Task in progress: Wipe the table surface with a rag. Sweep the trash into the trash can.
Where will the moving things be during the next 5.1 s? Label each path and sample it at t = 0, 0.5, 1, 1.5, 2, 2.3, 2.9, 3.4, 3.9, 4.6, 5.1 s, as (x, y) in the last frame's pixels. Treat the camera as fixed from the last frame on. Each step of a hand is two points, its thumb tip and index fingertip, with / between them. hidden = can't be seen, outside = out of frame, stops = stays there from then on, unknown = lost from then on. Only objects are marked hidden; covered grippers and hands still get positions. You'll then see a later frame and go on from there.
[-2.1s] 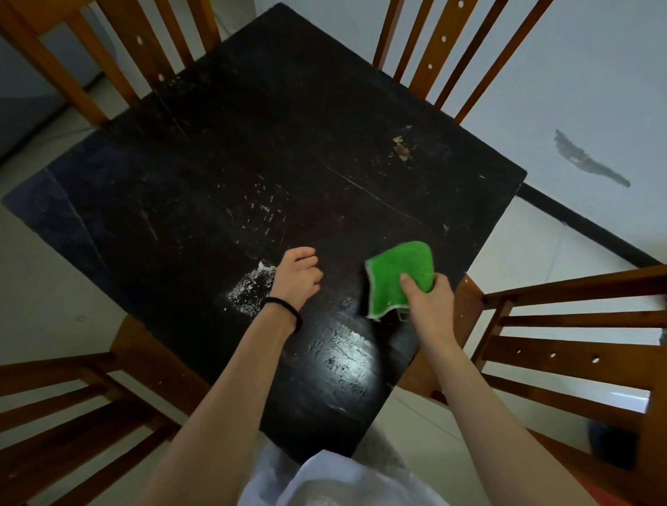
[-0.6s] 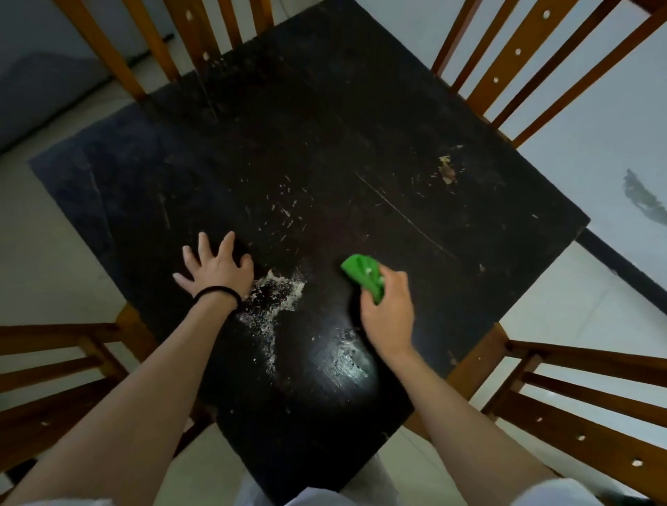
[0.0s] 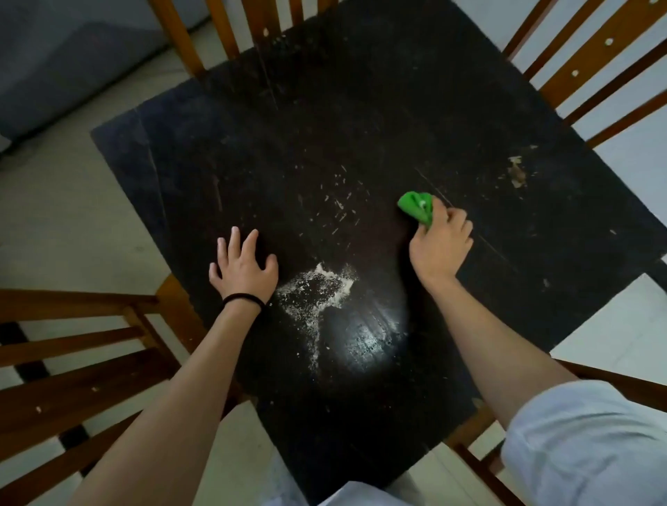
green rag: (417, 207) (311, 248) (266, 313) (270, 397) (302, 376) (405, 413) outside outside outside outside outside
left hand: (270, 254)/(252, 228) (222, 279)/(213, 251) (213, 293)/(209, 267) (225, 298)/(218, 275) (237, 308)/(231, 288) (333, 341)/(337, 316) outside outside outside outside outside
right hand: (425, 229)/(437, 201) (329, 265)/(321, 233) (288, 307)/(263, 288) (286, 413)/(274, 379) (311, 393)/(307, 358) (399, 429)/(419, 401) outside outside outside outside outside

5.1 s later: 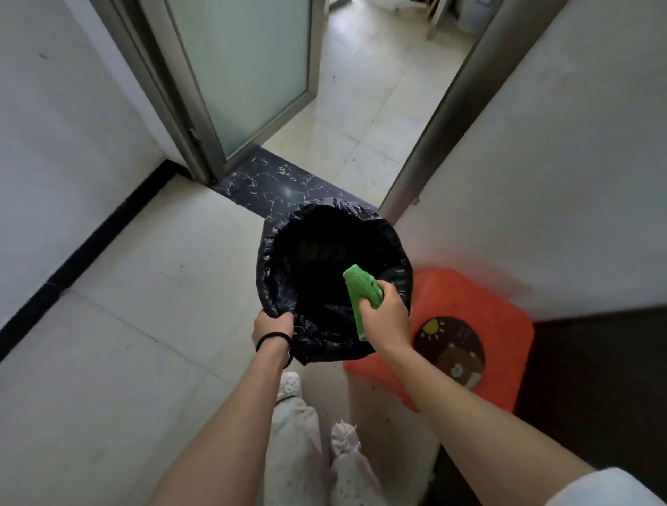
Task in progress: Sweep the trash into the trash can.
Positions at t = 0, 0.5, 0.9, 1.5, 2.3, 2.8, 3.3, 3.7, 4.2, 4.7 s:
green rag: (363, 292) (348, 501) outside outside hidden hidden hidden hidden hidden hidden
trash can with black liner: (333, 280) (300, 490) outside outside outside outside outside outside outside outside
left hand: (286, 315)/(279, 314) outside outside outside unknown
right hand: (361, 296)/(369, 283) outside/(355, 472) outside outside unknown

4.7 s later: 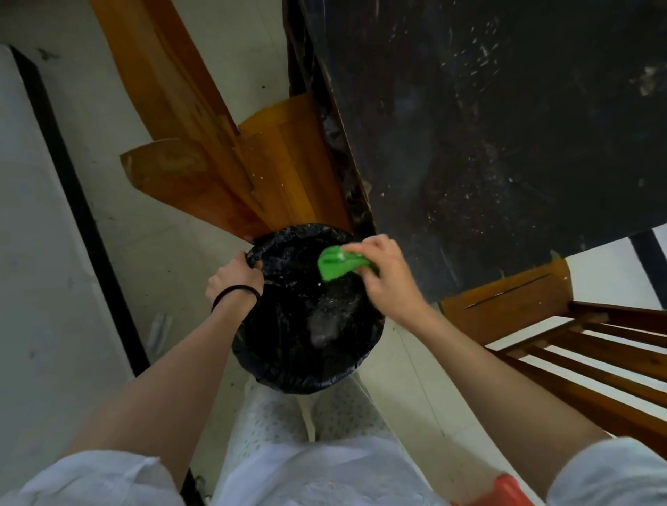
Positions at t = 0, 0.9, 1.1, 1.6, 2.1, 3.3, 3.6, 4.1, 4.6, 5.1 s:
green rag: (342, 263) (394, 230) (350, 276) (492, 202) (479, 211) (462, 218) (336, 325) (402, 438) outside outside
trash can with black liner: (308, 308) (310, 310) (308, 311) (311, 314) (312, 316) (311, 317) (308, 323) (364, 410) outside outside
pile of white crumbs: (328, 318) (303, 305) (300, 307) (301, 306) (301, 307) (303, 312) (324, 345) (360, 403) outside outside
left hand: (257, 259)/(246, 269) (255, 263)/(246, 268) (256, 264)/(248, 272) (255, 269)/(250, 276) (259, 269)/(251, 274) (256, 276)/(249, 281) (258, 293)/(252, 294) (315, 370)/(314, 362) outside/(499, 490) outside
right hand: (360, 265)/(342, 247) (409, 250)/(406, 218) (371, 286)/(359, 259) (499, 227)/(513, 201) (485, 232)/(498, 203) (460, 239)/(479, 211) (343, 335)/(341, 309) (402, 447)/(419, 429) outside outside

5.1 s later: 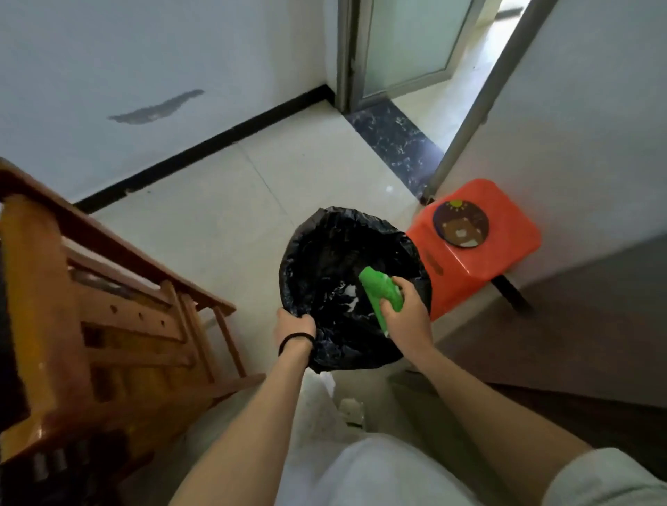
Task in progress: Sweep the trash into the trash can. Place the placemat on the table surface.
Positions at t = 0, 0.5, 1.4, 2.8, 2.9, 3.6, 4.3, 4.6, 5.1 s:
green rag: (380, 292) (410, 175) (422, 156) (524, 205) (517, 215) (526, 225) (526, 225) (526, 225) hidden
trash can with black liner: (353, 289) (389, 190) (404, 172) (403, 189) stops
pile of white crumbs: (349, 296) (388, 184) hidden hidden hidden hidden hidden hidden hidden
brown bear placemat: (461, 223) (461, 223) (461, 223) (461, 223) (461, 223) (459, 226) (445, 171) (363, 115) (175, 61)
left hand: (302, 316)/(296, 312) (338, 184)/(333, 185) (376, 168)/(371, 167) (465, 184)/(465, 183) (466, 194)/(469, 191) (460, 210)/(452, 205) (443, 150)/(441, 156) (352, 92)/(360, 100) (121, 36)/(158, 54)
right hand: (384, 298)/(391, 277) (409, 178)/(424, 173) (423, 158)/(431, 158) (516, 213)/(530, 213) (505, 221)/(522, 221) (472, 236)/(480, 255) (467, 176)/(471, 179) (387, 105)/(392, 104) (191, 40)/(193, 38)

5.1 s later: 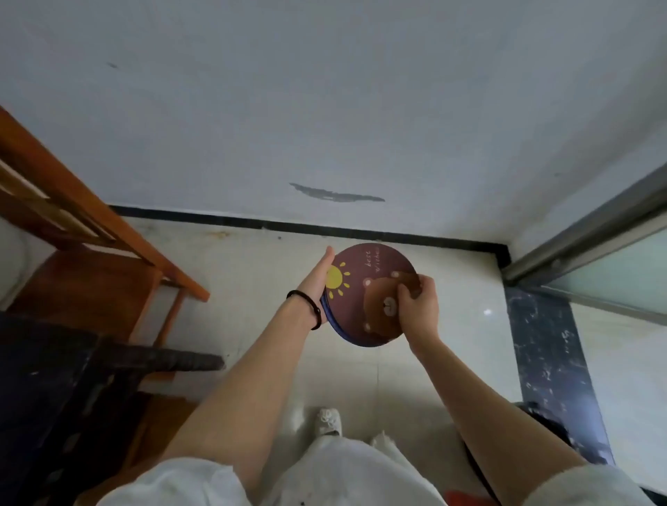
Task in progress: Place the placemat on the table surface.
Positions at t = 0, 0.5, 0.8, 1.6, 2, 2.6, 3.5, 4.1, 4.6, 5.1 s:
brown bear placemat: (371, 293) (189, 265) (102, 289) outside stops
blue dog placemat: hidden hidden hidden hidden hidden (9, 475) outside (162, 360) (328, 504) outside
left hand: (334, 248)/(359, 273) (132, 266)/(161, 272) (30, 316)/(63, 306) outside outside outside outside (158, 395)/(163, 395) outside outside
right hand: (404, 288)/(408, 278) (199, 234)/(203, 232) (93, 248)/(96, 249) outside outside outside outside (112, 354)/(113, 353) outside/(281, 505) outside

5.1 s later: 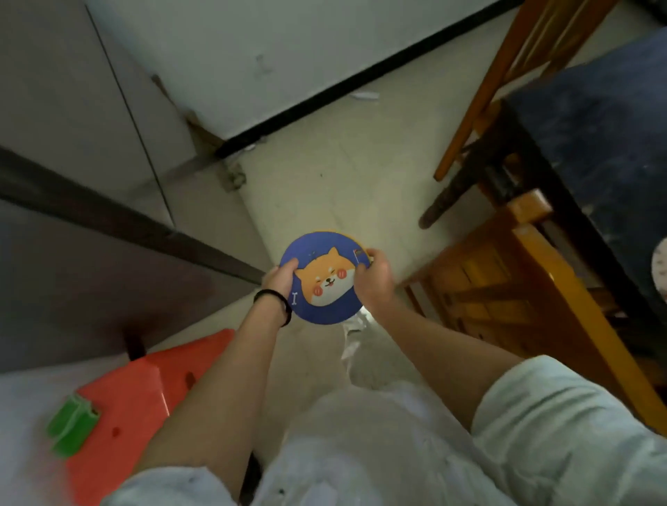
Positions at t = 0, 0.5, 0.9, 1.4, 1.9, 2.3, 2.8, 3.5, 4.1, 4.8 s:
blue dog placemat: (325, 278) (357, 102) (474, 57) (578, 51) (651, 60) (660, 69) (641, 71) stops
yellow rabbit placemat: hidden hidden hidden (643, 10) outside outside outside outside outside outside
left hand: (298, 260)/(302, 265) (338, 67)/(345, 85) (475, 3)/(492, 26) outside/(615, 28) outside outside outside outside outside outside
right hand: (361, 259)/(360, 253) (395, 84)/(408, 75) (511, 53)/(531, 58) (617, 67)/(611, 76) outside/(664, 99) (666, 87)/(661, 103) outside outside outside outside

